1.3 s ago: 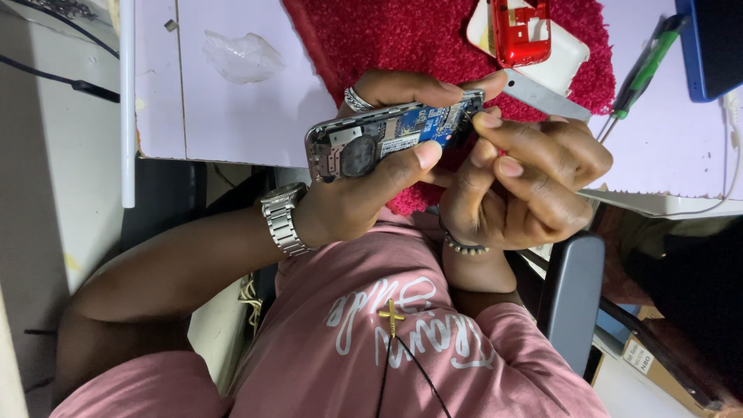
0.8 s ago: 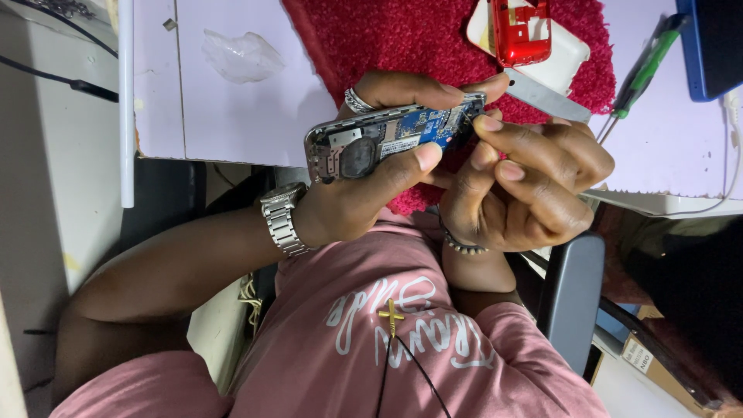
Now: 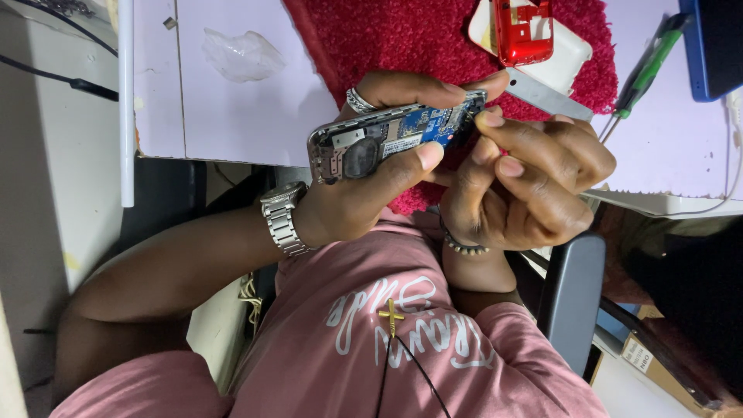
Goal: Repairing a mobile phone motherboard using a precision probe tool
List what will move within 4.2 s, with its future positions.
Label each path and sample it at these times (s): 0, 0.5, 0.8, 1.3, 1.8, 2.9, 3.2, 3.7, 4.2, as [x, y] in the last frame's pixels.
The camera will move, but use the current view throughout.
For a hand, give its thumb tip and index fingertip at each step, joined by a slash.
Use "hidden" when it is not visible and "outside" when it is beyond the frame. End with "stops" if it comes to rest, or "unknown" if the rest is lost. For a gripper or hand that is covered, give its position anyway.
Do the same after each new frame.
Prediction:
right hand: [495, 146]/[499, 171] [493, 150]/[510, 180] [492, 149]/[509, 179] [496, 148]/[510, 176] [499, 147]/[512, 176] [490, 155]/[512, 190] [492, 155]/[514, 190] [490, 155]/[505, 181] [493, 149]/[509, 179]

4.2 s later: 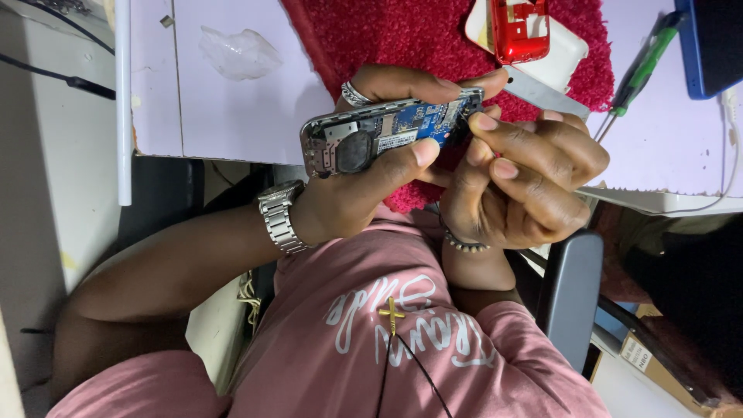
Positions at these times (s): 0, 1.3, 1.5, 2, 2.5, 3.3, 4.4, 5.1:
thin metal probe tool: [468, 121] hidden hidden hidden hidden hidden [480, 105] [546, 162]
left hand: [433, 145]/[450, 101] [435, 145]/[455, 104] [436, 146]/[450, 102] [438, 151]/[460, 111] [438, 152]/[454, 115] [436, 151]/[455, 114] [450, 138]/[437, 68] [453, 138]/[428, 62]
right hand: [492, 146]/[507, 176] [497, 146]/[511, 175] [495, 144]/[512, 178] [502, 147]/[524, 184] [502, 148]/[526, 184] [505, 141]/[532, 178] [504, 127]/[515, 147] [577, 170]/[593, 160]

